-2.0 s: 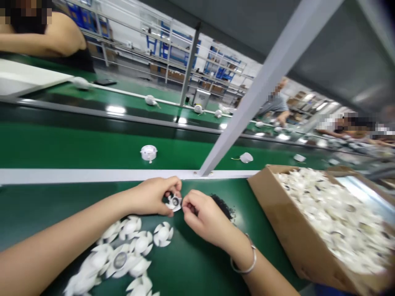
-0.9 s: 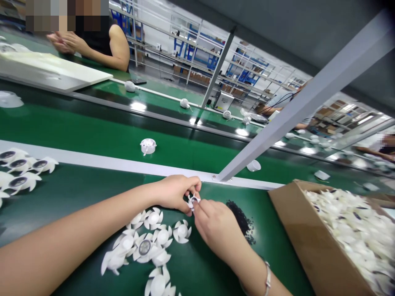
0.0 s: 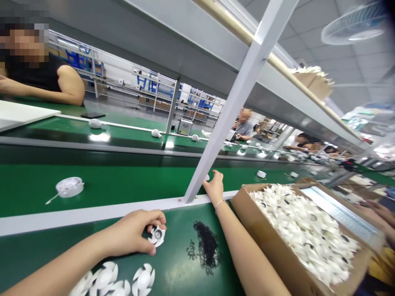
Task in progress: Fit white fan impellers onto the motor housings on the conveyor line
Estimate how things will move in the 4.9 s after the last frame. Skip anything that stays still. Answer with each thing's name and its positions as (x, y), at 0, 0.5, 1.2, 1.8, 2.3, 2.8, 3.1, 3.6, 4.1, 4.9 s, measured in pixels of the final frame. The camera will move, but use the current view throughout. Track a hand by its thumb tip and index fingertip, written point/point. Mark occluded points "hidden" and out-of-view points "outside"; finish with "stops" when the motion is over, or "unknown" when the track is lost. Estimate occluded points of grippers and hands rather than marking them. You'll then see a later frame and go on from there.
white fan impeller: (143, 280) (143, 280) (143, 280) (143, 280) (143, 280) (143, 280) (143, 280) (143, 280) (143, 280) (147, 267)
white motor housing with wire: (207, 177) (187, 176) (187, 176) (166, 180) (172, 217) (174, 218) (154, 241) (153, 240) (163, 203) (163, 203)
left hand: (151, 255)/(163, 228) (152, 256)/(163, 228) (153, 255)/(163, 228) (147, 263)/(164, 229) (150, 251)/(163, 223) (154, 239)/(164, 220) (156, 224)/(161, 214) (158, 230)/(159, 217) (160, 244)/(159, 228) (150, 286)/(156, 270)
right hand: (202, 177)/(211, 171) (231, 167)/(231, 161) (183, 195)/(180, 192) (169, 183)/(169, 175) (172, 229)/(173, 212) (172, 230)/(173, 215) (159, 253)/(156, 240) (154, 257)/(153, 237) (204, 214)/(199, 202) (195, 239)/(194, 245)

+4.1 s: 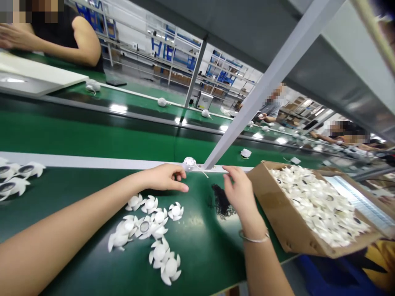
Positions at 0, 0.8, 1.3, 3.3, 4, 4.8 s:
white fan impeller: (176, 211) (177, 205) (180, 185) (168, 188) stops
white motor housing with wire: (246, 154) (246, 154) (246, 154) (246, 154) (189, 145) (173, 168)
left hand: (189, 190)/(185, 181) (181, 214)/(185, 206) (183, 196)/(186, 188) unknown
right hand: (224, 177)/(220, 167) (213, 195)/(212, 199) (198, 181)/(196, 184) (191, 186)/(189, 185) (194, 160)/(191, 149) (173, 190)/(175, 180)

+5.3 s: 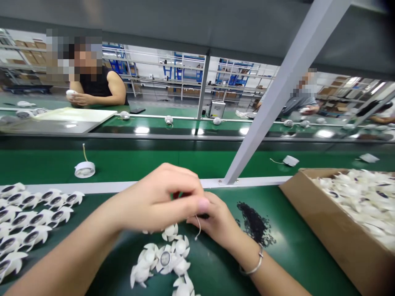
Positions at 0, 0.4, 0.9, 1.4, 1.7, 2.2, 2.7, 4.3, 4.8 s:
white fan impeller: (170, 232) (170, 232) (171, 228) (177, 215) (193, 203) (196, 207) (198, 205) (198, 209) (194, 208)
white motor housing with wire: (190, 205) (191, 207) (197, 201) (88, 166) stops
white motor housing with wire: (290, 161) (290, 161) (290, 161) (290, 161) (290, 161) (290, 161) (290, 161) (290, 161) (212, 174)
left hand: (198, 204)/(188, 211) (189, 208)/(181, 203) (159, 232)/(167, 208) (178, 220)/(179, 213) (195, 209)/(193, 208) (196, 215)/(203, 211) (195, 211)/(202, 207) (193, 222)/(198, 200) (193, 221)/(198, 199)
right hand: (190, 219)/(189, 207) (188, 220)/(187, 210) (199, 213)/(194, 197) (261, 206)/(258, 204) (251, 225)/(246, 223) (243, 219)/(243, 223) (245, 204)/(243, 208) (210, 171)/(205, 158) (208, 175)/(208, 166)

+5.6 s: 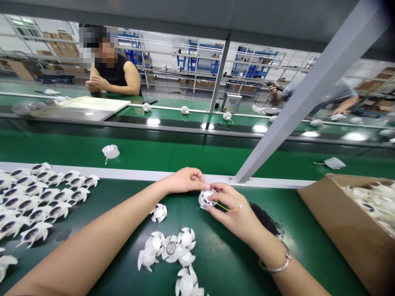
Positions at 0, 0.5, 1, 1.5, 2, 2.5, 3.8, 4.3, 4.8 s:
white fan impeller: (159, 212) (159, 212) (159, 214) (184, 209) (208, 202) (206, 204) (210, 213) stops
white motor housing with wire: (207, 198) (200, 205) (201, 192) (148, 160) stops
white motor housing with wire: (334, 163) (334, 163) (334, 163) (334, 163) (334, 163) (334, 163) (334, 163) (290, 162) (268, 162)
left hand: (210, 190)/(202, 185) (211, 199)/(201, 194) (157, 223)/(169, 192) (178, 214)/(189, 208) (202, 201)/(206, 207) (204, 213)/(206, 211) (209, 221)/(212, 206) (211, 222)/(214, 208) (211, 222)/(215, 207)
right hand: (209, 207)/(207, 204) (208, 209)/(205, 205) (218, 198)/(213, 184) (250, 211)/(250, 215) (256, 217)/(255, 227) (248, 213)/(250, 219) (218, 215)/(222, 220) (262, 173)/(279, 166) (257, 164)/(266, 160)

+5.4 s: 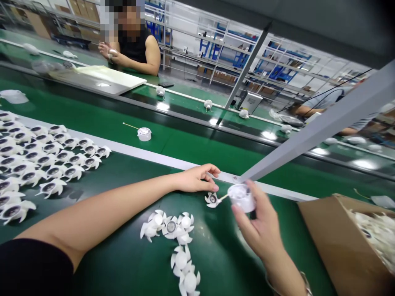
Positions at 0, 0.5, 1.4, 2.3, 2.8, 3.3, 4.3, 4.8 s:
white fan impeller: (186, 222) (186, 222) (187, 224) (202, 204) (209, 195) stops
white motor housing with wire: (241, 197) (214, 198) (190, 135) stops
white motor housing with wire: (383, 201) (383, 201) (383, 201) (383, 201) (383, 201) (383, 201) (383, 201) (325, 187)
left hand: (218, 192)/(220, 176) (218, 196)/(220, 181) (188, 227)/(199, 217) (213, 191)/(216, 198) (205, 203)/(215, 192) (205, 203)/(209, 194) (206, 203)/(214, 192) (205, 204)/(215, 191)
right hand: (237, 206)/(244, 188) (216, 206)/(214, 201) (243, 195)/(245, 181) (249, 215)/(249, 220) (222, 203)/(219, 205) (210, 196)/(209, 193) (278, 182)/(276, 179) (293, 169)/(298, 166)

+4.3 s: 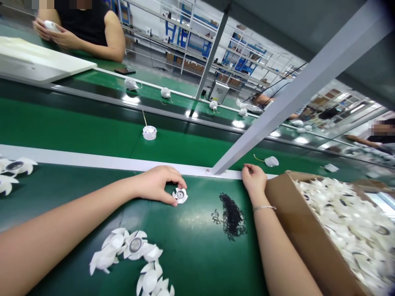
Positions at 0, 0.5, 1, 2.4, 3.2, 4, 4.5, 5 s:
white fan impeller: (152, 253) (152, 253) (152, 253) (158, 242) (184, 205) stops
white motor housing with wire: (272, 161) (259, 163) (249, 165) (201, 146) stops
left hand: (177, 206)/(185, 192) (176, 208)/(185, 192) (178, 207)/(189, 184) (150, 247)/(157, 244) (175, 213)/(182, 210) (178, 215)/(183, 202) (179, 213)/(180, 202) (179, 214)/(183, 201)
right hand: (245, 168)/(243, 166) (256, 153)/(260, 151) (242, 161)/(248, 161) (217, 197)/(216, 198) (219, 214)/(221, 222) (186, 207)/(187, 210) (186, 207)/(187, 210) (189, 216)/(190, 220)

